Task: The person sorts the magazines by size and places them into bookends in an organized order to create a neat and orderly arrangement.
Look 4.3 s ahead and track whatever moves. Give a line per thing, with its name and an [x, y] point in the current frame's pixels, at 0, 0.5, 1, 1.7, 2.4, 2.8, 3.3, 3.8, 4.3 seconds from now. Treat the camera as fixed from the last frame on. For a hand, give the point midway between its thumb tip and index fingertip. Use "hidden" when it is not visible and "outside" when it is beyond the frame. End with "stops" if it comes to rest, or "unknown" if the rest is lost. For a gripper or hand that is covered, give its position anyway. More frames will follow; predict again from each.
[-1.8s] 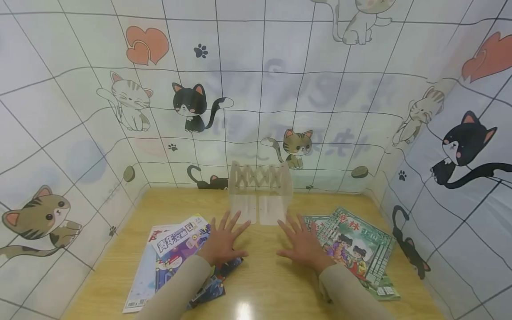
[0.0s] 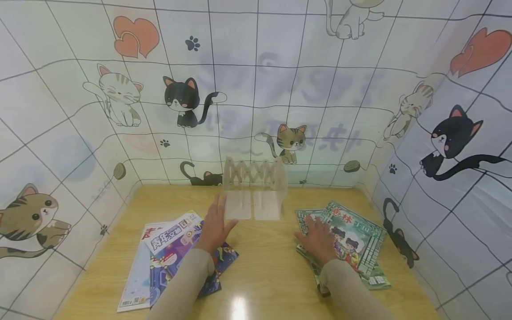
green illustrated magazine: [348, 238] [348, 238] [348, 238] [348, 238] [348, 239] [346, 238] [343, 237] [341, 236] [338, 239]
left hand: [234, 207] [230, 202] [231, 192] [233, 184] [232, 184] stops
right hand: [306, 224] [312, 226] [314, 227] [314, 228] [314, 228] [313, 230] [312, 232] [311, 235] [309, 238]

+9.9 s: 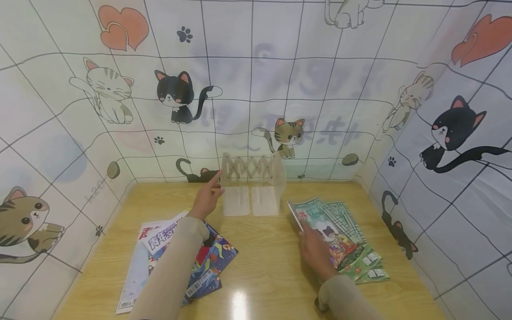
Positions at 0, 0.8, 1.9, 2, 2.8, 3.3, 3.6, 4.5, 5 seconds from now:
green illustrated magazine: [332, 238] [322, 243] [310, 245] [310, 245] [302, 245] [293, 241] [287, 235] [283, 225] [285, 218]
right hand: [303, 227] [296, 231] [289, 232] [289, 232] [290, 235] [288, 231] [286, 226] [288, 215] [291, 209]

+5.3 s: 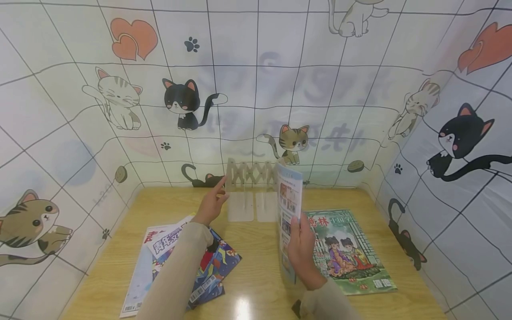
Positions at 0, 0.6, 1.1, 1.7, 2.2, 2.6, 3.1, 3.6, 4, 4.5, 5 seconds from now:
green illustrated magazine: [290, 220] [286, 203] [286, 199] [278, 194] [269, 185] stops
right hand: [296, 212] [295, 202] [295, 201] [288, 204] [280, 208] [279, 207] [276, 204] [274, 202] [274, 200] [275, 200] [279, 207]

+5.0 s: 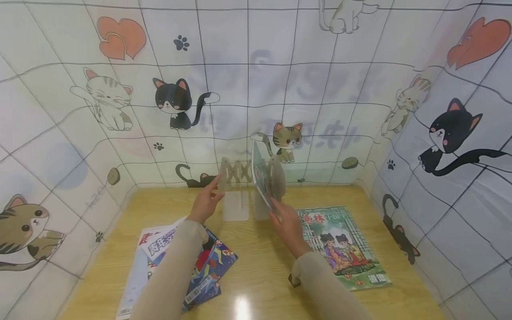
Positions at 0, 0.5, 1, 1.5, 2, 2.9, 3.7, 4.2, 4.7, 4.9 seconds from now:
right hand: [274, 206] [283, 213] [292, 222] [295, 229] [302, 232] [311, 233] [314, 236] [310, 228] stops

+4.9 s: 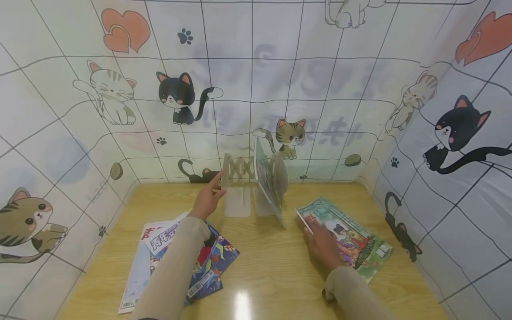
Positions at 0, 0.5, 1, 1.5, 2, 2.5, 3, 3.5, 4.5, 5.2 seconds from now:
green illustrated magazine: [343, 238] [336, 238] [331, 239] [325, 239] [315, 237] [314, 238] [312, 241] [310, 241] [294, 236] [287, 227]
right hand: [310, 224] [305, 224] [302, 221] [301, 222] [299, 223] [298, 226] [296, 229] [297, 231] [293, 222] [295, 215]

